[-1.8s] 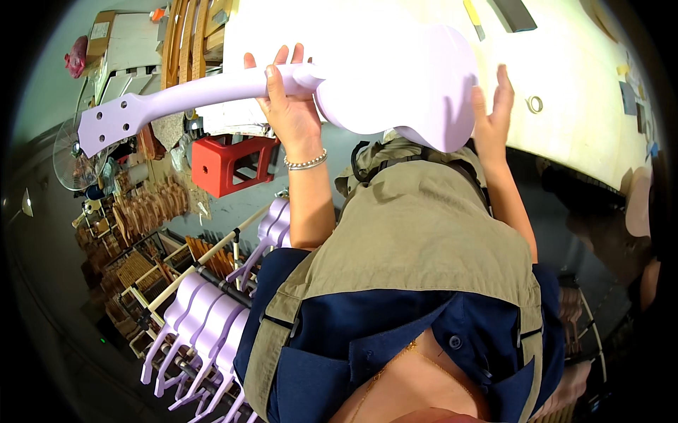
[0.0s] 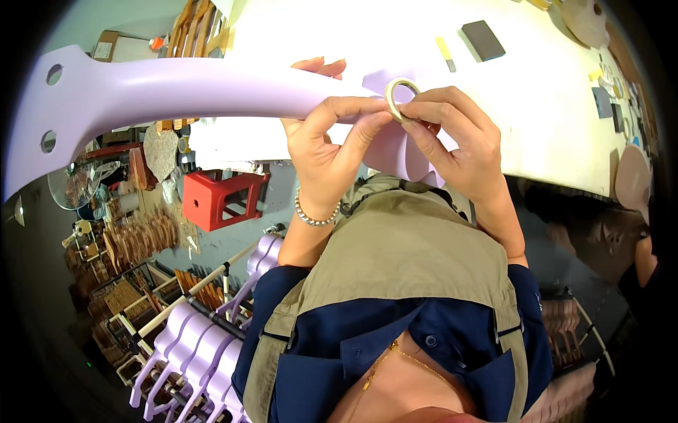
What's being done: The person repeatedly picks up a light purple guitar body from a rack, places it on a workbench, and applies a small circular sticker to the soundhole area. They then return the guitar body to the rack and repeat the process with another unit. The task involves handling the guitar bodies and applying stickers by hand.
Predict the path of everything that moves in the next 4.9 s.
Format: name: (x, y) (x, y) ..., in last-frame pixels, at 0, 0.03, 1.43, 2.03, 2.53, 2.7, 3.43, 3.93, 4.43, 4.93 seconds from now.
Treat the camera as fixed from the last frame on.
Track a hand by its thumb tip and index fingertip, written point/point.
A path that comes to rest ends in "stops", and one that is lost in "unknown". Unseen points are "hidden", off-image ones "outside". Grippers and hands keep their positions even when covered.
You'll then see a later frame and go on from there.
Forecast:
light purple ukulele body: (376, 122) (376, 123) (360, 118) (350, 116) (332, 111) (327, 117) (314, 120) (360, 111) (394, 104) (402, 104)
small roll of masking tape: (403, 99) (404, 99) (412, 46) (399, 71) (512, 114) (517, 132) stops
left hand: (388, 117)/(373, 98) (388, 117)/(373, 101) (329, 103)/(311, 78) (299, 104)/(273, 75) (278, 101)/(237, 83) (270, 103)/(215, 106) (247, 117)/(251, 102) (279, 121)/(275, 90) (264, 97)/(278, 64) (270, 94)/(296, 64)
right hand: (409, 119)/(410, 107) (410, 117)/(412, 105) (378, 99)/(389, 86) (371, 107)/(385, 96) (505, 114)/(513, 99) (515, 130)/(524, 119) (455, 138)/(447, 132) (458, 157)/(463, 135) (487, 127)/(471, 109) (503, 128)/(471, 109)

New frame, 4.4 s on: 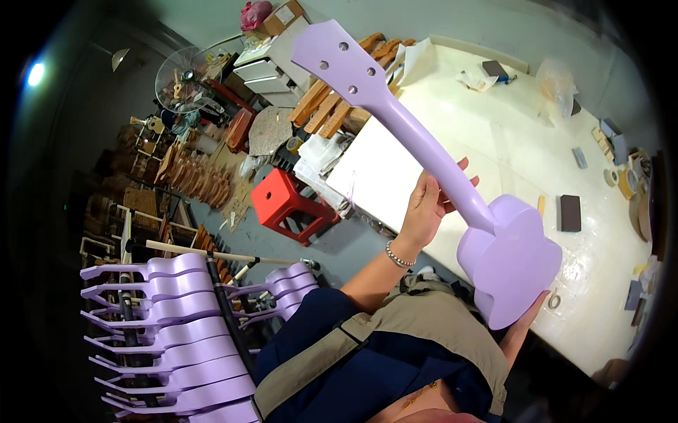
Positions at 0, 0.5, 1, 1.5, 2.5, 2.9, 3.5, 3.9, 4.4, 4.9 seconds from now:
light purple ukulele body: (493, 233) (498, 236) (482, 225) (492, 220) (506, 245) (493, 237) (481, 232) (493, 240) (494, 208) (464, 208)
small roll of masking tape: (554, 301) (554, 301) (554, 301) (558, 286) (592, 210) (533, 169) (458, 77) (564, 132) (559, 305) (559, 307)
left hand: (431, 175)/(451, 159) (438, 177)/(462, 168) (445, 162)/(433, 136) (454, 141)/(424, 102) (499, 202)/(492, 195) (487, 191)/(484, 171) (467, 194)/(481, 181) (469, 194)/(455, 142) (458, 137)/(465, 143) (498, 158)/(482, 139)
right hand: (538, 283)/(535, 264) (549, 289)/(535, 264) (541, 290)/(530, 275) (552, 286)/(555, 288) (593, 197)/(593, 187) (504, 197)/(515, 185) (426, 130)/(440, 107) (566, 152)/(572, 139) (551, 303)/(565, 299) (536, 296)/(548, 291)

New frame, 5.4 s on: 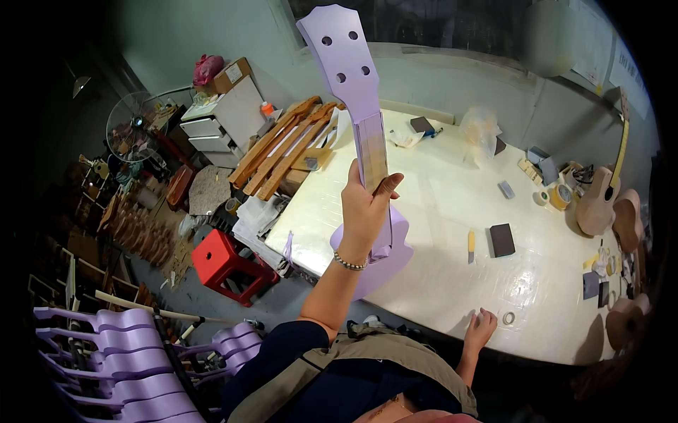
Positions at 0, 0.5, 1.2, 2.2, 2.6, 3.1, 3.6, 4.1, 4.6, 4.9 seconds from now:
light purple ukulele body: (376, 238) (379, 237) (459, 411) hidden hidden hidden hidden hidden hidden hidden
left hand: (401, 175)/(382, 165) (406, 173)/(391, 170) outside/(504, 417) outside outside outside outside outside outside/(367, 422) outside
right hand: (475, 316)/(483, 310) (469, 311)/(476, 305) outside unknown

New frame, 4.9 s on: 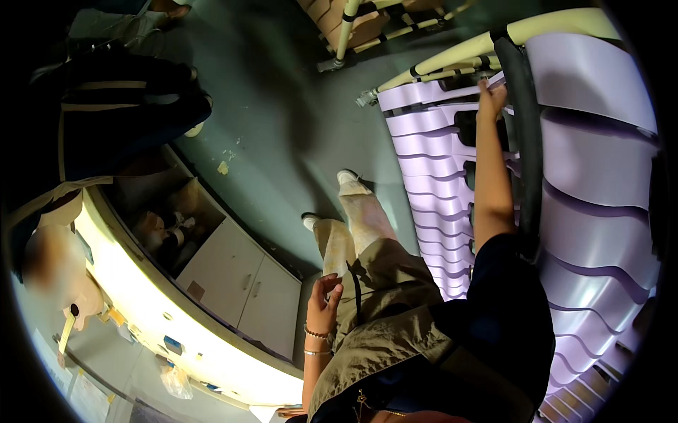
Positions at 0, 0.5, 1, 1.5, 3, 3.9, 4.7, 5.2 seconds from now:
light purple ukulele body: (422, 93) (365, 133) (248, 335) (261, 369) (269, 382) (255, 372) (256, 376) (247, 367)
left hand: (340, 286)/(334, 277) (338, 277)/(320, 266) (230, 385)/(231, 377) outside outside outside outside outside
right hand: (478, 80)/(484, 79) (375, 144)/(386, 135) (230, 404)/(186, 394) (195, 336)/(208, 330) (174, 349)/(194, 345) (178, 348)/(195, 342) (198, 363)/(210, 354) (217, 334)/(206, 330)

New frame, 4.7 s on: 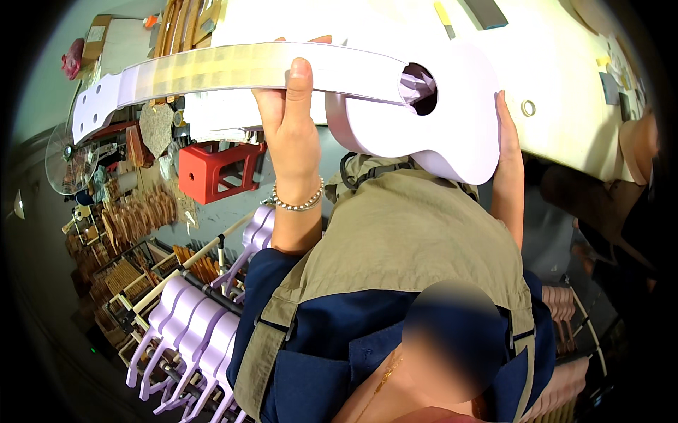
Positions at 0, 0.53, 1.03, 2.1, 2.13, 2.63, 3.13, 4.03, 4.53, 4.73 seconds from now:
light purple ukulele body: (360, 79) (382, 81) (407, 72) (323, 150) (323, 150) (309, 124) (318, 112) (397, 73) (318, 84) (318, 88)
left hand: (299, 63)/(283, 36) (373, 123)/(313, 27) (381, 84)/(331, 18) (279, 149)/(289, 133) (283, 149)/(293, 134) (243, 136)/(248, 124) (233, 108)/(219, 99) (393, 45)/outside (245, 74)/(257, 62) (247, 84)/(262, 73)
right hand: (483, 92)/(457, 86) (462, 123)/(469, 99) (448, 131)/(454, 107) (391, 194)/(391, 81) (390, 198)/(387, 87) (443, 128)/(441, 59) (428, 124)/(458, 61) (429, 117)/(467, 52) (492, 109)/(461, 83) (497, 108)/(462, 82)

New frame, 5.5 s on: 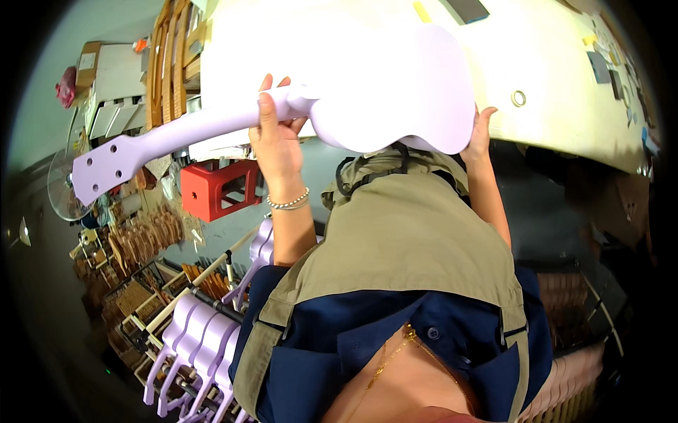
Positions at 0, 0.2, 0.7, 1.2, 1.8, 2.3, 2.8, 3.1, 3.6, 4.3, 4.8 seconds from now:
light purple ukulele body: (331, 100) (334, 100) (331, 98) (370, 93) (393, 80) (376, 77) (391, 83) (364, 78) (216, 133) (214, 139) (222, 127)
left hand: (259, 96)/(270, 80) (263, 91)/(273, 75) (263, 96)/(269, 76) (298, 99)/(294, 64) (258, 97)/(278, 51) (247, 95)/(261, 47) (244, 112)/(257, 46) (238, 126)/(252, 62) (178, 79)/(165, 70) (185, 89)/(169, 86) (208, 79)/(190, 73)
right hand: (496, 107)/(458, 88) (498, 107)/(460, 90) (474, 107)/(466, 96) (476, 124)/(476, 99) (497, 98)/(472, 83) (482, 101)/(459, 97) (494, 103)/(470, 88) (475, 93)/(454, 89) (454, 87)/(412, 103) stops

